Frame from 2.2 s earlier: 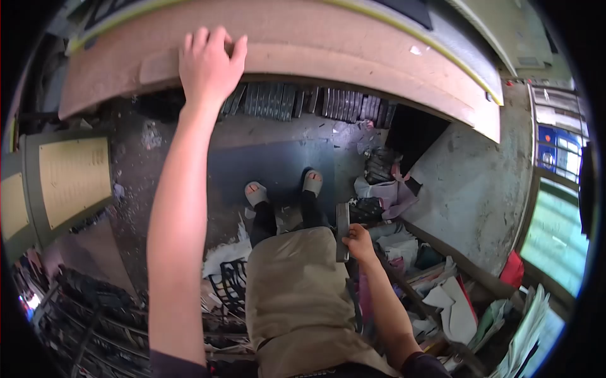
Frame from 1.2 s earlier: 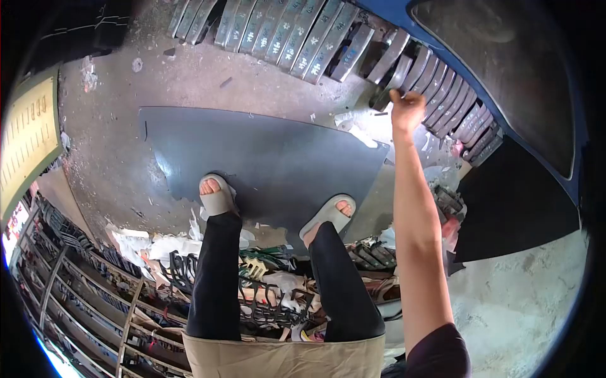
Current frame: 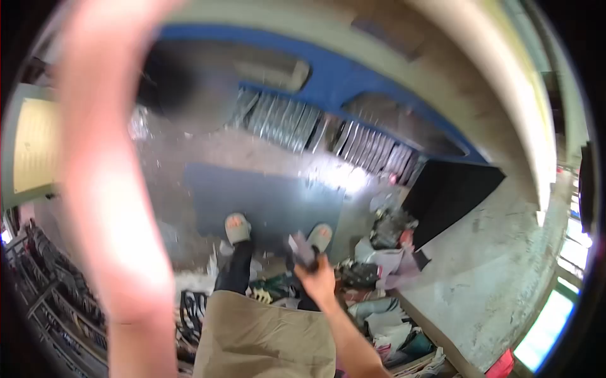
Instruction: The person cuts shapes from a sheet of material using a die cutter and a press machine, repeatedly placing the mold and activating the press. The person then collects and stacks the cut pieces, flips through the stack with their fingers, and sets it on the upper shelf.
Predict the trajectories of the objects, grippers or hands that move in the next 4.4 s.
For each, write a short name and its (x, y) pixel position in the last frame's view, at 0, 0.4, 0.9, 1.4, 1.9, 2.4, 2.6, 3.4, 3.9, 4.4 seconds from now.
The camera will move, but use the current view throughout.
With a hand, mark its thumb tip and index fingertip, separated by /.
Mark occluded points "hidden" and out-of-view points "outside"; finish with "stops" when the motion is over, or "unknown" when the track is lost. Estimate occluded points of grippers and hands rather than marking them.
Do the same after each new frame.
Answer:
sole-shaped steel die with blue crossbars: (303, 251) outside hidden outside hidden hidden hidden hidden hidden hidden
sliding wooden press table: hidden outside (103, 102) hidden hidden hidden hidden hidden hidden (76, 20)
right hand: (301, 268)/(313, 265) outside unknown

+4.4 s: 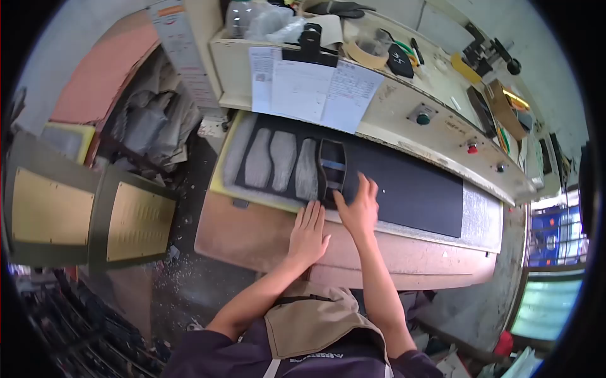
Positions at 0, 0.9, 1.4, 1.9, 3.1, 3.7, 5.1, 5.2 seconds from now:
sole-shaped steel die with blue crossbars: (332, 171) (392, 293) (396, 310) (401, 273) (356, 191) (375, 157) (375, 157) (369, 163)
sliding wooden press table: (336, 248) (352, 262) (352, 262) (352, 262) (352, 262) (367, 211) (366, 230) (363, 241)
black sole-shaped cut pieces: hidden (372, 288) (376, 297) (302, 280) (290, 249) stops
left hand: (328, 235)/(324, 207) (381, 315)/(398, 269) (394, 321)/(398, 286) (292, 271)/(282, 252) (343, 223)/(339, 197) (362, 221)/(355, 222) (350, 214)/(348, 203) (343, 211)/(343, 194)
right hand: (339, 195)/(361, 175) (375, 293)/(391, 258) (382, 322)/(376, 302) (384, 275)/(384, 269) (366, 205)/(365, 194) (391, 172)/(401, 152) (361, 204)/(377, 192) (353, 192)/(372, 177)

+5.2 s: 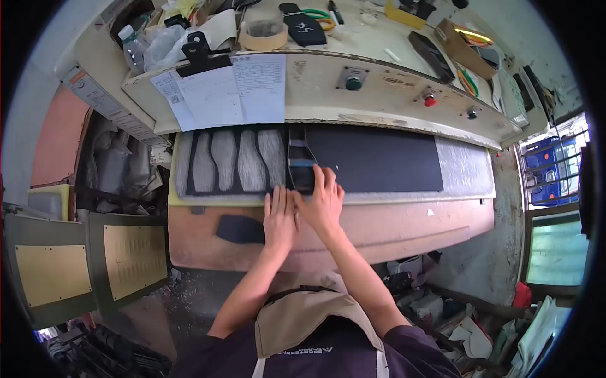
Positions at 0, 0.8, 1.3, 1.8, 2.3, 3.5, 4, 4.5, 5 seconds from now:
sole-shaped steel die with blue crossbars: (301, 161) (328, 259) (383, 297) (372, 290) (395, 225) (329, 178) hidden hidden hidden
sliding wooden press table: (327, 234) (332, 258) (332, 258) (332, 258) (332, 258) (332, 258) (353, 206) (367, 179) (329, 188)
black sole-shaped cut pieces: hidden (313, 254) (364, 281) (338, 297) (232, 270) (238, 266) stops
left hand: (294, 211)/(290, 194) (335, 271)/(314, 224) (382, 299)/(376, 264) (340, 290)/(329, 269) (193, 269)/(187, 256) (328, 215)/(321, 195) (322, 208)/(315, 206) (325, 195)/(324, 204) (326, 202)/(318, 202)
right hand: (299, 190)/(315, 170) (334, 249)/(335, 228) (380, 297)/(370, 276) (364, 297)/(357, 283) (389, 224)/(390, 212) (340, 187)/(341, 167) (336, 149)/(343, 121) (351, 208)/(352, 194) (344, 204)/(349, 199)

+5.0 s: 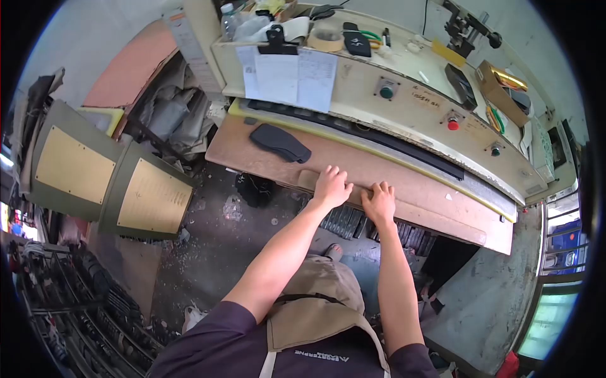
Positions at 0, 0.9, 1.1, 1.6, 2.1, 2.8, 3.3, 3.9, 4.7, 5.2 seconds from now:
sole-shaped steel die with blue crossbars: hidden (340, 168) (347, 184) (387, 269) (380, 283) (388, 187) (373, 185) (377, 167) stops
sliding wooden press table: (355, 175) (312, 238) (335, 244) (335, 244) (335, 244) (335, 244) (335, 244) (335, 244) (395, 190) (388, 185)
black sole-shaped cut pieces: hidden hidden hidden (380, 257) (370, 275) (309, 240) (268, 215) stops
left hand: (350, 184)/(342, 182) (332, 238)/(332, 208) (333, 208)/(338, 175) (385, 295)/(406, 241) (388, 293)/(389, 254) (293, 213)/(276, 191) (363, 212)/(358, 186) (368, 194)/(363, 166) (379, 185)/(376, 186) (375, 196)/(367, 193)
right hand: (364, 192)/(370, 192) (346, 161)/(354, 155) (346, 199)/(357, 199) (376, 275)/(382, 252) (376, 305)/(368, 286) (384, 182)/(379, 178) (382, 194)/(383, 182) (429, 165)/(434, 156) (400, 209)/(404, 197) (396, 207)/(401, 202)

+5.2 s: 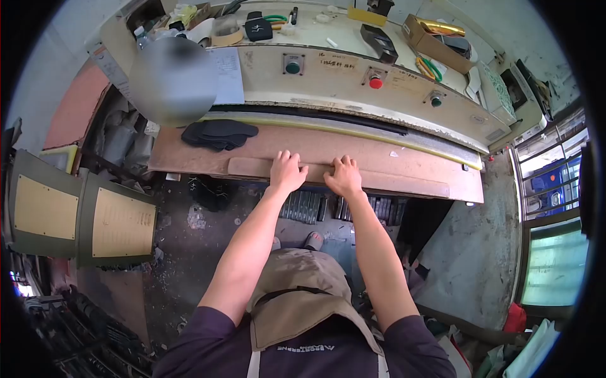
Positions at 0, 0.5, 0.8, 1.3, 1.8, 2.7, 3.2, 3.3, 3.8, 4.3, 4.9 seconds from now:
sole-shaped steel die with blue crossbars: (301, 139) (301, 139) (302, 141) (310, 200) (344, 259) (324, 162) (321, 162) (322, 160) (320, 142) stops
sliding wooden press table: (317, 154) (303, 204) (302, 229) (307, 230) (307, 230) (307, 230) (307, 230) (307, 230) (347, 203) (345, 162) (329, 161)
black sole-shaped cut pieces: hidden hidden hidden hidden (333, 247) (223, 231) stops
left hand: (303, 167)/(296, 166) (291, 184)/(285, 163) (288, 216)/(284, 187) (312, 214)/(304, 169) (349, 263)/(343, 228) (314, 194)/(307, 171) (319, 192)/(312, 171) (320, 190)/(312, 170) (306, 184)/(296, 171) (317, 164)/(316, 167) (317, 174)/(309, 175)
right hand: (328, 174)/(334, 169) (297, 162)/(316, 143) (294, 146)/(309, 132) (322, 197)/(320, 170) (348, 282)/(341, 264) (335, 164)/(337, 151) (332, 169)/(335, 154) (331, 168)/(334, 153) (414, 115)/(432, 106) (350, 184)/(356, 167) (345, 182)/(354, 175)

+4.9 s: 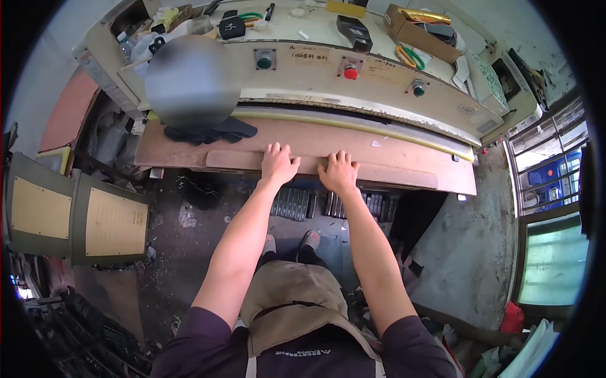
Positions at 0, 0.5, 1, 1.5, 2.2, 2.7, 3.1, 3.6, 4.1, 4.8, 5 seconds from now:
sole-shaped steel die with blue crossbars: (299, 130) (299, 130) (298, 157) (326, 240) (339, 262) (330, 163) (319, 164) (321, 156) (330, 141) hidden hidden
sliding wooden press table: (308, 149) (290, 206) (281, 241) (299, 241) (299, 241) (299, 241) (299, 241) (299, 241) (322, 201) (321, 181) (321, 180)
black sole-shaped cut pieces: hidden hidden hidden (322, 233) (315, 271) (224, 222) stops
left hand: (295, 160)/(287, 162) (290, 192)/(284, 172) (280, 224)/(281, 190) (334, 264)/(342, 211) (325, 258)/(313, 231) (277, 205)/(264, 184) (317, 197)/(306, 171) (319, 194)/(308, 170) (309, 202)/(302, 199) (311, 187)/(303, 192) (308, 194)/(300, 197)
right hand: (323, 169)/(332, 163) (301, 150)/(319, 138) (292, 166)/(317, 144) (321, 251)/(326, 210) (331, 274)/(324, 263) (321, 160)/(320, 158) (334, 173)/(332, 164) (333, 169)/(331, 159) (387, 158)/(397, 140) (336, 197)/(343, 189) (335, 202)/(343, 194)

